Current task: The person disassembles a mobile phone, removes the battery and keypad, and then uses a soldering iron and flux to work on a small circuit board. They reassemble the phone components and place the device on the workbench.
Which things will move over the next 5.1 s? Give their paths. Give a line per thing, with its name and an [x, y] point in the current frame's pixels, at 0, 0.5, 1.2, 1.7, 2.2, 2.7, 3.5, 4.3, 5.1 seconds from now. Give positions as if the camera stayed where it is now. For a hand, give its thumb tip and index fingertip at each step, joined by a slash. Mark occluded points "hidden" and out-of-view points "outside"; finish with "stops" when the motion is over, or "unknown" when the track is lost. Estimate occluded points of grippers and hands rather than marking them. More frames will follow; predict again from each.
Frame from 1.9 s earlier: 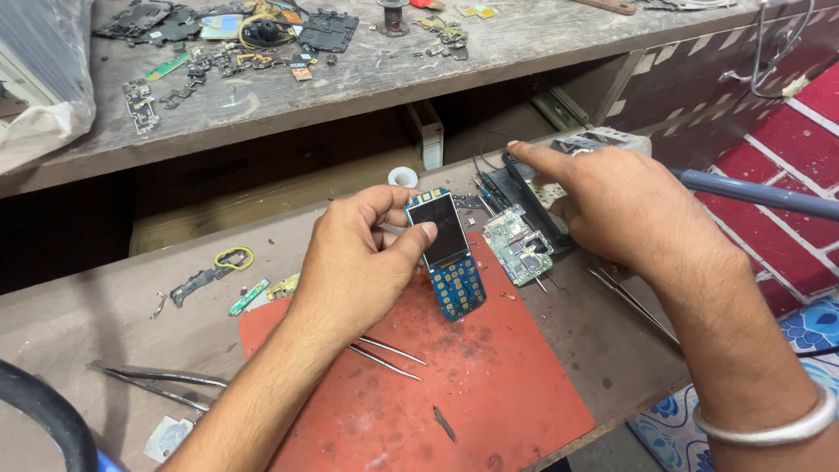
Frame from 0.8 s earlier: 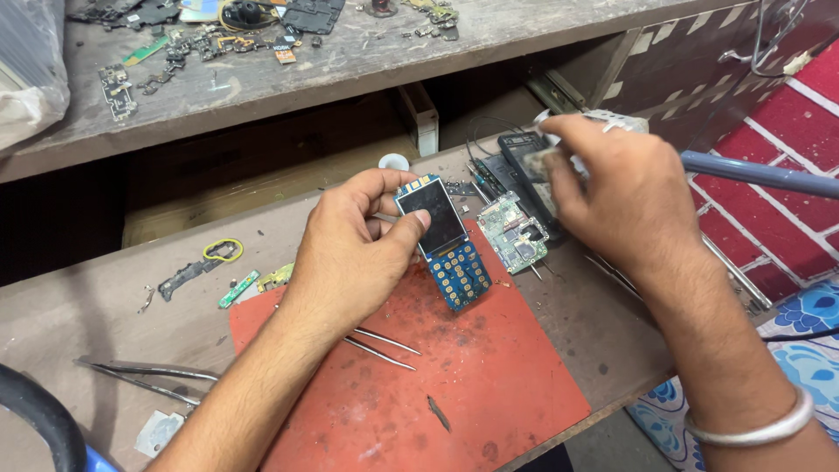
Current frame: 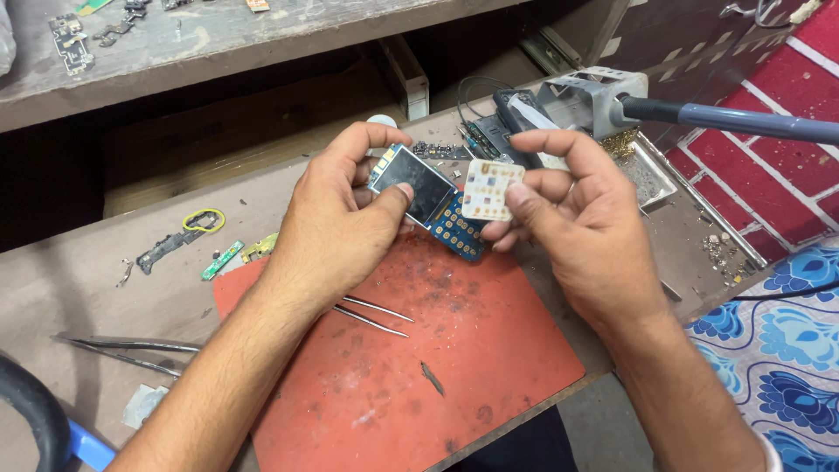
blue phone circuit board with screen: [427, 203] [422, 197] [427, 185] [425, 186] [430, 190] [434, 190] [440, 198] [446, 194] [447, 195]
white keypad membrane: [493, 190] [491, 202] [491, 220] [496, 222] [516, 226] [507, 225] [498, 189] [496, 198] [487, 202]
left hand: [403, 189]/[406, 143] [399, 188]/[402, 143] [406, 178]/[411, 122] [405, 178]/[410, 119] [408, 179]/[413, 123] [404, 186]/[409, 136] [403, 206]/[426, 172] [446, 190]/[441, 169] [461, 206]/[430, 173]
right hand: [515, 185]/[512, 147] [505, 215]/[500, 182] [519, 235]/[512, 235] [527, 238]/[518, 237] [514, 223]/[523, 214] [498, 234]/[518, 191] [518, 193]/[520, 175] [510, 197]/[524, 192] [507, 198]/[511, 199]

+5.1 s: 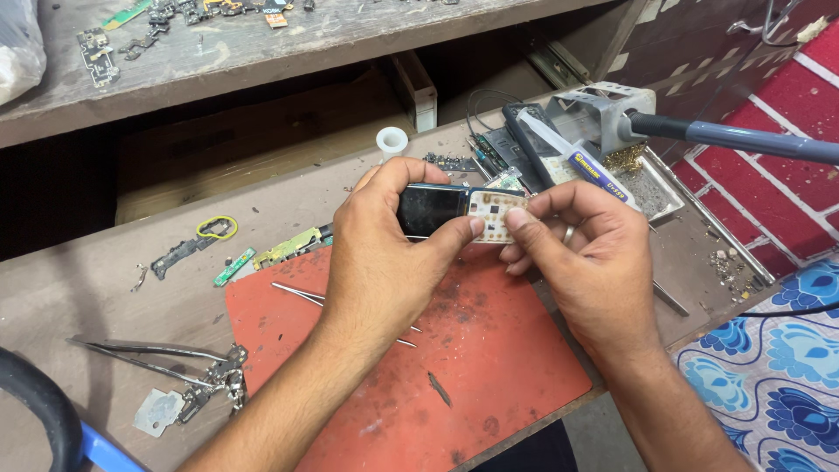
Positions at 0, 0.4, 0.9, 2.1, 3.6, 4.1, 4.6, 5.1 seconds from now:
blue phone circuit board with screen: [458, 211] [458, 211] [459, 211] [453, 219] [451, 221] [451, 225] [452, 242] [457, 237]
white keypad membrane: [497, 218] [496, 217] [497, 215] [492, 234] [488, 252] [490, 238] [488, 254] [493, 253]
left hand: [471, 221]/[440, 189] [471, 220]/[438, 190] [474, 219]/[440, 189] [470, 243]/[440, 185] [464, 242]/[439, 191] [454, 248]/[446, 174] [448, 217]/[446, 168] [447, 208]/[430, 172]
right hand: [517, 214]/[520, 215] [515, 215]/[518, 216] [520, 214]/[532, 174] [488, 263]/[499, 200] [470, 297]/[479, 226] [476, 279]/[467, 233] [479, 289]/[467, 242] [483, 286]/[477, 241]

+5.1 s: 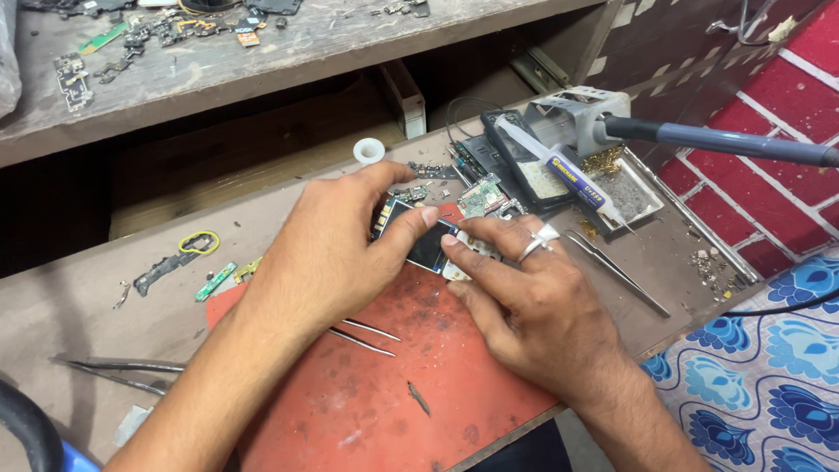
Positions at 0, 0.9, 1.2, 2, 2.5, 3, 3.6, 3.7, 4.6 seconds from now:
blue phone circuit board with screen: [431, 244] [442, 246] [439, 246] [441, 251] [433, 248] [448, 234] [469, 206] [471, 203] [498, 195]
white keypad membrane: [467, 258] [474, 257] [473, 258] [471, 258] [470, 263] [482, 271] [499, 247] [501, 244] hidden
black phone middle frame: [480, 159] [480, 159] [480, 159] [515, 184] [484, 176] [368, 174] [430, 218] [430, 215] [411, 223]
black phone front cover with keys: [527, 160] [533, 167] [539, 169] [551, 174] [532, 176] stops
left hand: [420, 216]/[404, 180] [488, 117]/[480, 109] [502, 109]/[479, 110] [506, 118]/[496, 118] [432, 120]/[437, 114] [351, 172]/[371, 160] [418, 239]/[400, 215] [427, 251]/[408, 219] [386, 203]/[396, 169]
right hand: [459, 291]/[450, 246] [465, 290]/[453, 248] [464, 291]/[452, 249] [467, 291]/[452, 249] [461, 295]/[452, 250] [474, 294]/[472, 239] [485, 270]/[488, 221] [486, 270]/[491, 215] [521, 253]/[505, 212]

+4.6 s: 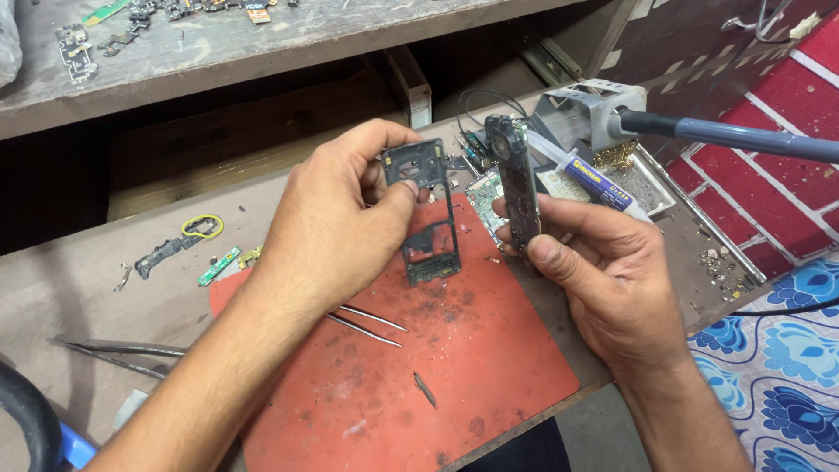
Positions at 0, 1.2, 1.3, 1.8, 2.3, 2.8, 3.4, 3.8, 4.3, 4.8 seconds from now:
blue phone circuit board with screen: [515, 186] [496, 206] [498, 206] [501, 199] [497, 201] [496, 200] [493, 202] [489, 213] stops
black phone middle frame: [422, 212] [440, 254] [442, 257] [448, 255] [439, 250] [430, 248] [427, 233] [423, 245] stops
left hand: [399, 192]/[410, 157] [456, 186]/[469, 166] [456, 188]/[471, 165] [462, 195]/[466, 175] [462, 189]/[462, 174] [457, 189]/[459, 175] [454, 178]/[444, 158] [455, 188]/[465, 153] [457, 191]/[463, 154] [454, 189]/[458, 154]
right hand: [537, 247]/[521, 204] [529, 263]/[504, 219] [531, 261]/[506, 216] [532, 258]/[506, 216] [528, 258]/[507, 214] [525, 258]/[505, 218] [523, 263]/[504, 221] [522, 268]/[503, 227] [529, 266]/[504, 226] [535, 264]/[506, 225]

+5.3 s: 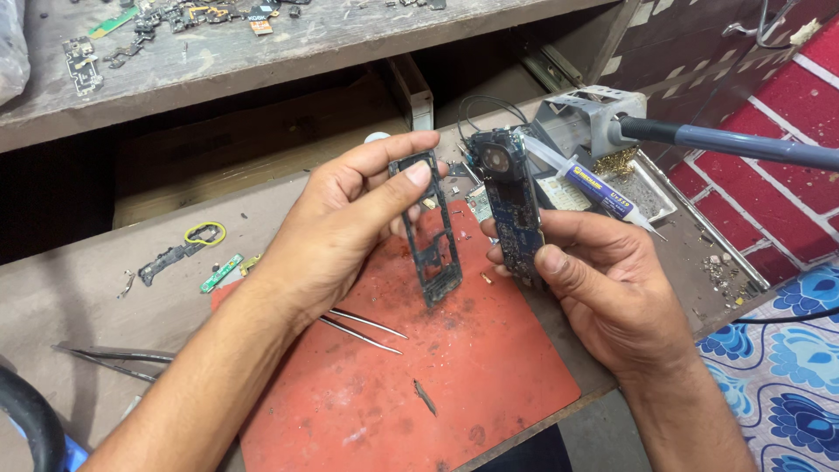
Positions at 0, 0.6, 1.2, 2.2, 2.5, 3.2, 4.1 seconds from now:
blue phone circuit board with screen: [511, 207] [474, 213] [469, 214] [461, 212] [458, 211] [426, 198] [449, 212]
white keypad membrane: hidden hidden [495, 255] [509, 232] [505, 277] [504, 257] [488, 218]
black phone middle frame: [426, 229] [458, 225] [452, 218] hidden hidden hidden hidden
left hand: [420, 175]/[440, 145] [454, 232]/[452, 148] [452, 231]/[450, 147] [425, 192]/[435, 170] [418, 198]/[424, 173] [389, 192]/[393, 171] [411, 203]/[417, 178]
right hand: [543, 254]/[513, 222] [503, 277]/[498, 225] [489, 283]/[486, 227] [484, 274]/[512, 188] [514, 240]/[517, 198] [507, 267]/[504, 203] [505, 215]/[509, 185]

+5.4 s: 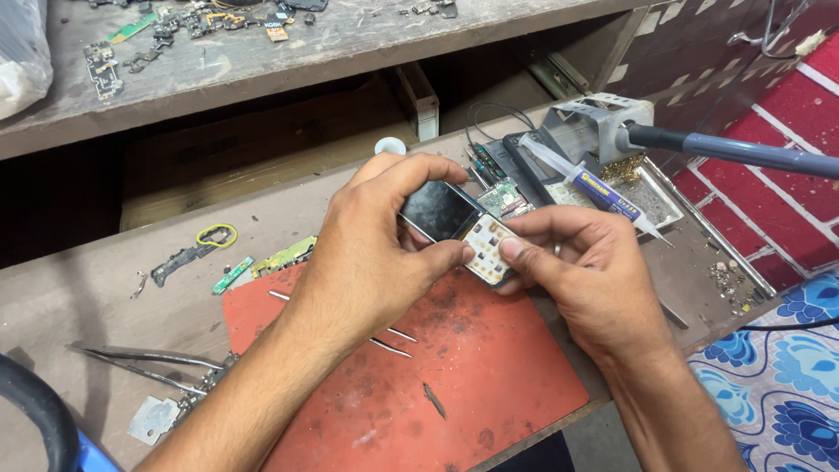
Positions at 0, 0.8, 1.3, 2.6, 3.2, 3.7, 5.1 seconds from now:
blue phone circuit board with screen: [456, 227] [451, 224] [436, 226] [437, 232] stops
white keypad membrane: [489, 248] [487, 240] [473, 249] [472, 252] [471, 263] [473, 251] hidden
black phone middle frame: [452, 237] [445, 241] [427, 238] [428, 245] [423, 244] [427, 244] hidden
black phone front cover with keys: [544, 174] [544, 174] [544, 174] [550, 135] [470, 223] [490, 198] [440, 232]
left hand: [461, 254]/[456, 185] [451, 221]/[438, 176] [450, 244]/[422, 187] [450, 251]/[416, 189] [448, 252]/[420, 195] [452, 252]/[418, 189] [411, 206]/[408, 183]
right hand: [506, 244]/[496, 229] [518, 230]/[510, 215] [537, 215]/[521, 215] [639, 138]/[620, 148] [527, 237]/[503, 206] [512, 247]/[523, 190] [466, 277]/[467, 231]

